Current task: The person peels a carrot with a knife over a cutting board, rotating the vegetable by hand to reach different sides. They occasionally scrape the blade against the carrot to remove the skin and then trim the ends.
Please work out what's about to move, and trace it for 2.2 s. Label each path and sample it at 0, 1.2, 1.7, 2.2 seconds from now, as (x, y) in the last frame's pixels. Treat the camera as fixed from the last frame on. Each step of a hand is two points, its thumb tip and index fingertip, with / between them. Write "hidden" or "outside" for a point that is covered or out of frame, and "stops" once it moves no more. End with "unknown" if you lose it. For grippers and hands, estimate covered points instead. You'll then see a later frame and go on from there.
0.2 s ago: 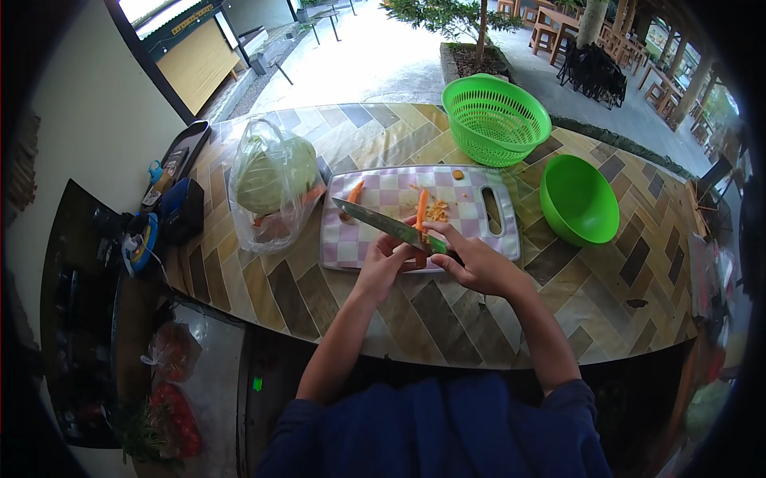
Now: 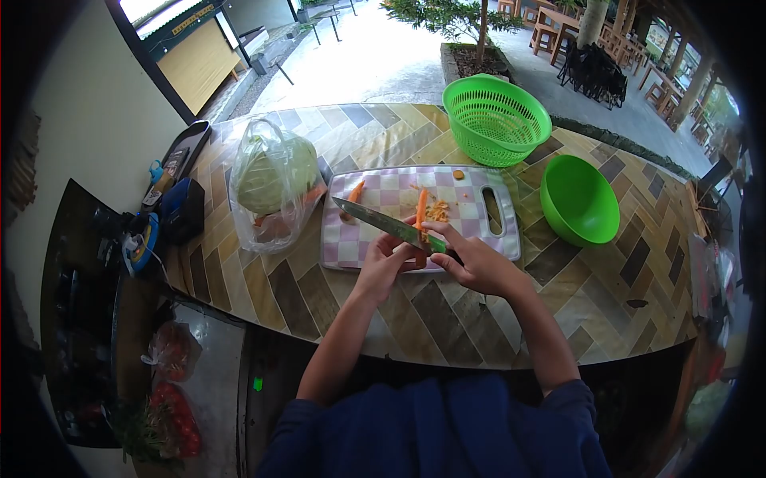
large kitchen knife: (396, 228) (395, 226) (398, 216) (399, 211)
long orange carrot: (420, 221) (419, 221) (420, 221) (400, 224)
left hand: (414, 240)/(414, 218) (414, 243)/(414, 219) (413, 242)/(417, 227) (400, 231)/(406, 217)

